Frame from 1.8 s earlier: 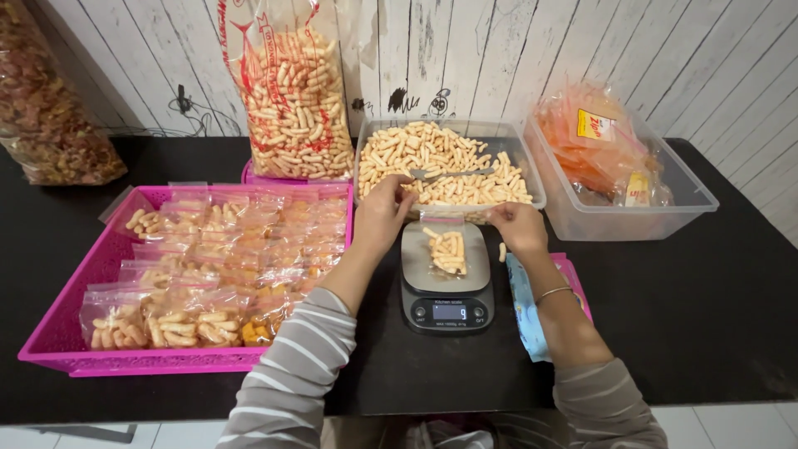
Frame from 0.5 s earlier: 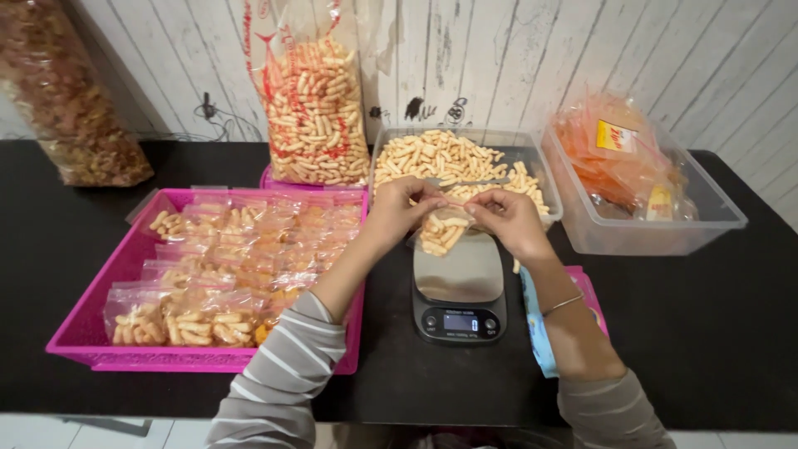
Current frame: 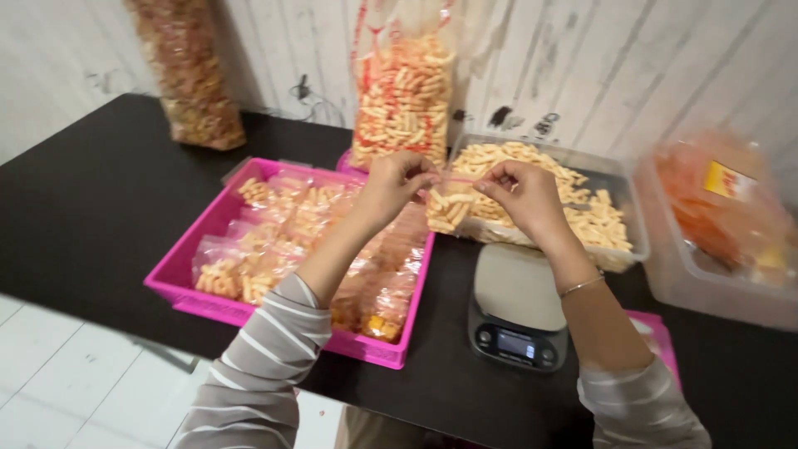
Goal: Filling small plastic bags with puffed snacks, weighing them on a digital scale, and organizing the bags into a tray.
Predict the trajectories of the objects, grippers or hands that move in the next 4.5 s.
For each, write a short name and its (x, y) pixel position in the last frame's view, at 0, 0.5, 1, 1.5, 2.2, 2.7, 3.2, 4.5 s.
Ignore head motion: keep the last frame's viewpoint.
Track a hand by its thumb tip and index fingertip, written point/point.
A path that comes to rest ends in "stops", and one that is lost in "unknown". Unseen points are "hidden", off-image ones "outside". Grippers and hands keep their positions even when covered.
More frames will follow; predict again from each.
small zip bag of puffed snacks: (450, 205) (313, 169) (224, 196) (237, 230) hidden hidden (236, 220) (236, 220)
left hand: (437, 177)/(436, 174) (296, 150)/(289, 151) (192, 186)/(188, 191) (213, 209)/(211, 212) (232, 216)/(219, 217) (233, 210)/(215, 204) (326, 169)/(321, 164) (717, 230)/(726, 204)
right hand: (477, 188)/(484, 183) (342, 159)/(343, 139) (297, 220)/(296, 202) (290, 235)/(286, 223) (292, 236)/(290, 228) (295, 234)/(292, 225) (387, 182)/(381, 177) (748, 247)/(794, 241)

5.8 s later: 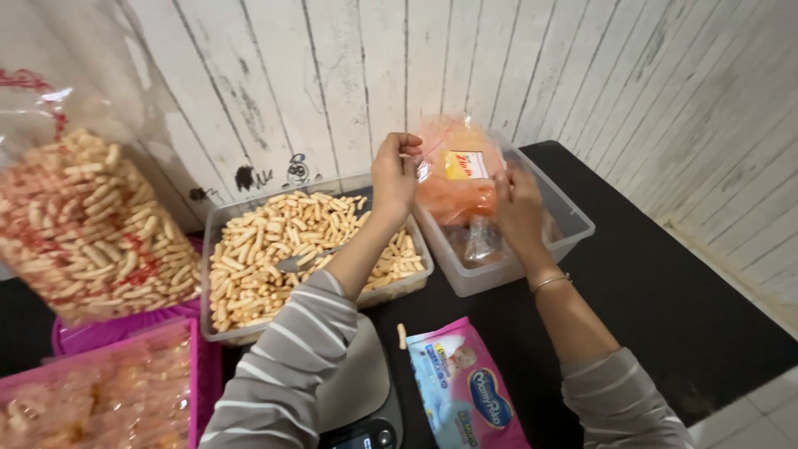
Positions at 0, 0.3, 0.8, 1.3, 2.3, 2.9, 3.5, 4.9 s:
small clear zip bag: (421, 156) (394, 190) (323, 223) (291, 238) (292, 237) (302, 239) (307, 238) (308, 245)
left hand: (416, 155)/(415, 142) (368, 164)/(363, 151) (302, 222)/(299, 214) (289, 234)/(289, 231) (303, 245)/(294, 249) (299, 249)/(288, 230) (294, 251)/(297, 222) (324, 264)/(306, 224)
right hand: (500, 176)/(500, 180) (413, 184)/(414, 179) (339, 202)/(337, 198) (296, 237)/(291, 221) (321, 234)/(300, 238) (322, 245)/(312, 234) (313, 242)/(312, 224) (315, 245)/(313, 241)

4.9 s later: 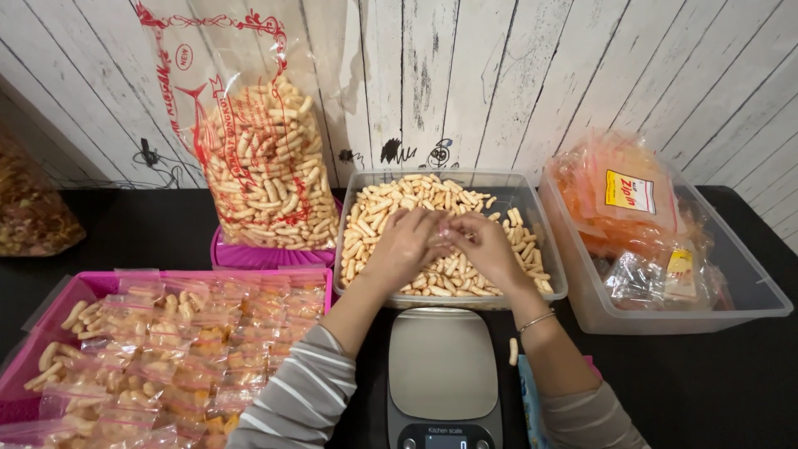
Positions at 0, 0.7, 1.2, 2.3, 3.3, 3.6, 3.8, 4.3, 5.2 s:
small clear zip bag: (441, 234) (416, 209) (419, 210) (424, 214) (424, 207) (408, 201) (400, 203) (402, 200) (425, 210)
metal spoon: hidden (448, 236) (490, 213) (503, 212) (484, 191) (499, 213) (473, 228) (472, 235) (502, 188)
left hand: (452, 257)/(446, 213) (426, 224)/(415, 190) (428, 224)/(414, 189) (432, 232)/(420, 195) (435, 227)/(415, 188) (415, 211)/(399, 183) (414, 209)/(386, 180) (411, 209)/(384, 174) (442, 229)/(407, 182)
right hand: (448, 236)/(446, 232) (473, 238)/(478, 229) (529, 201)/(515, 202) (547, 198)/(544, 194) (522, 195)/(518, 183) (531, 190)/(528, 190) (508, 206)/(503, 202) (494, 220)/(496, 215) (552, 180)/(556, 177)

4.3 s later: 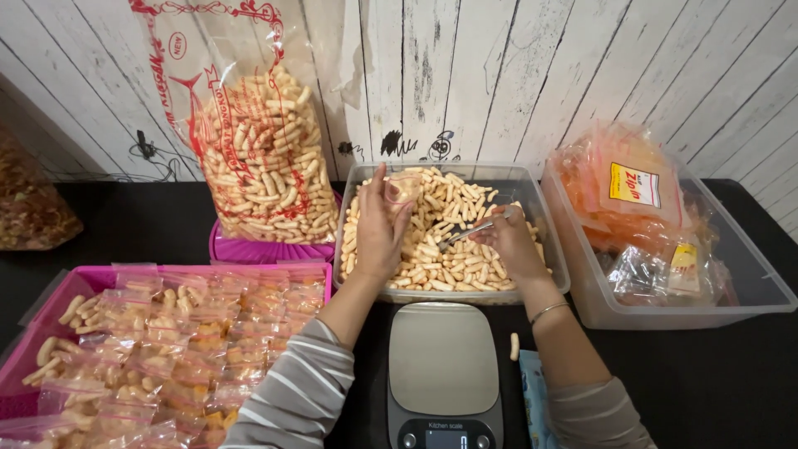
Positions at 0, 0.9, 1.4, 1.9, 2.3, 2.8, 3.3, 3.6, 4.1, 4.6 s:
small clear zip bag: (403, 193) (426, 204) (423, 208) (412, 200) (411, 216) (419, 230) (434, 223) (438, 229) (453, 227) (446, 225)
metal spoon: (474, 229) (506, 182) (459, 197) (485, 177) (478, 228) (514, 232) stops
left hand: (412, 203)/(385, 167) (444, 223)/(408, 176) (446, 223)/(405, 172) (432, 211)/(396, 169) (435, 217)/(413, 195) (437, 206)/(415, 196) (428, 209)/(420, 189) (436, 214)/(427, 198) (463, 264)/(450, 219) (450, 237)/(449, 220)
right hand: (496, 214)/(498, 209) (557, 174)/(560, 171) (490, 195)/(486, 188) (530, 183)/(531, 175) (504, 218)/(516, 208) (421, 257)/(429, 244) (445, 228)/(450, 218) (448, 217)/(452, 210) (452, 217)/(479, 190) (453, 215)/(468, 192)

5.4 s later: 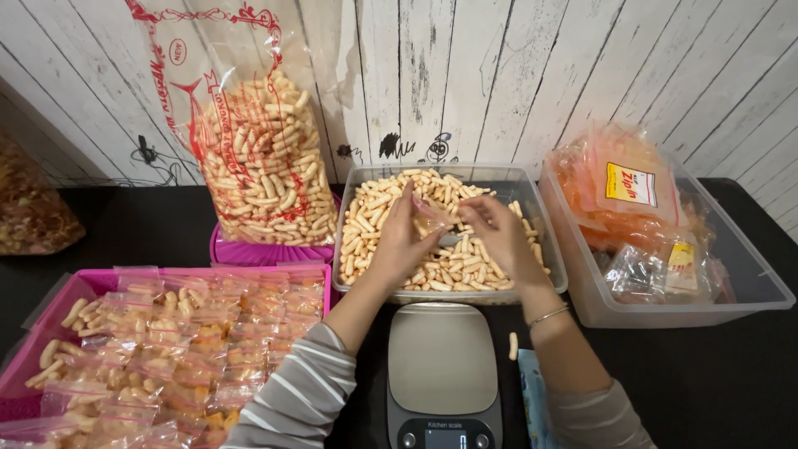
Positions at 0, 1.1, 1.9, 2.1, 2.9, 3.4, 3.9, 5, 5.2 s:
small clear zip bag: (431, 221) (427, 224) (428, 225) (428, 225) (422, 218) (422, 217) (420, 215) (414, 211) (415, 211)
metal spoon: (455, 237) (473, 235) (501, 190) (487, 199) (484, 225) (474, 226) (472, 228) (464, 227) (465, 226)
left hand: (452, 239)/(417, 182) (438, 227)/(417, 216) (430, 217)/(422, 215) (432, 218)/(426, 217) (417, 206)/(411, 208) (417, 207)/(410, 206) (412, 203)/(405, 204) (403, 199)/(397, 200) (402, 199)/(397, 199)
right hand: (461, 211)/(459, 206) (501, 246)/(499, 244) (531, 178)/(554, 173) (512, 185)/(530, 181) (510, 208)/(516, 201) (503, 213)/(509, 208) (497, 218)/(504, 209) (489, 217)/(495, 209) (490, 217)/(497, 209)

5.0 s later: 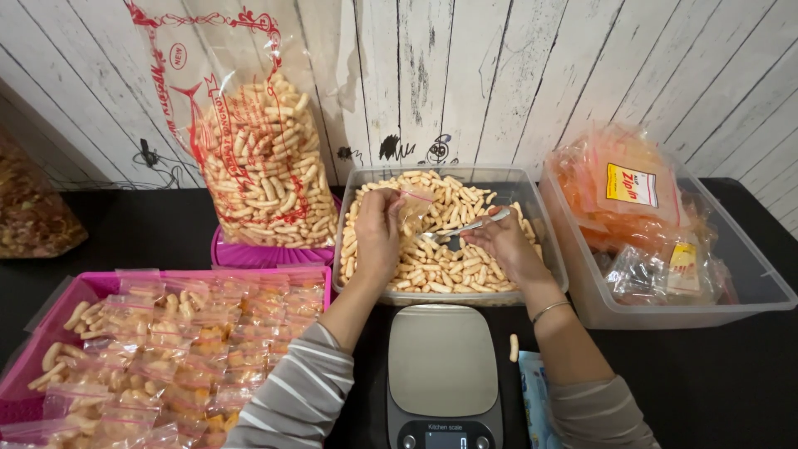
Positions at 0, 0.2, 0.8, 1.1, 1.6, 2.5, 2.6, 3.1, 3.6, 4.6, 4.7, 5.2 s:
small clear zip bag: (414, 212) (414, 212) (422, 215) (427, 221) (427, 219) (423, 205) (424, 205) (436, 231) (448, 230) (450, 227) (454, 229) (453, 248)
metal spoon: (464, 228) (465, 227) (515, 187) (490, 192) (468, 191) (477, 226) (477, 229) (521, 228) hidden hidden hidden hidden
left hand: (402, 200)/(397, 201) (402, 200)/(397, 201) (415, 207)/(408, 207) (424, 211)/(415, 211) (418, 205)/(410, 207) (418, 208)/(409, 211) (422, 209)/(413, 214) (446, 218)/(426, 204) (442, 220)/(427, 205) (465, 250)/(447, 209) (462, 249)/(448, 212) (446, 243)/(441, 231)
right hand: (489, 217)/(496, 210) (490, 217)/(497, 209) (549, 180)/(563, 177) (524, 188)/(537, 180) (499, 191)/(506, 180) (503, 215)/(513, 200) (500, 221)/(516, 200) (449, 224)/(451, 213) (466, 218)/(466, 199) (456, 243)/(459, 214) (446, 241)/(448, 213) (464, 242)/(460, 221)

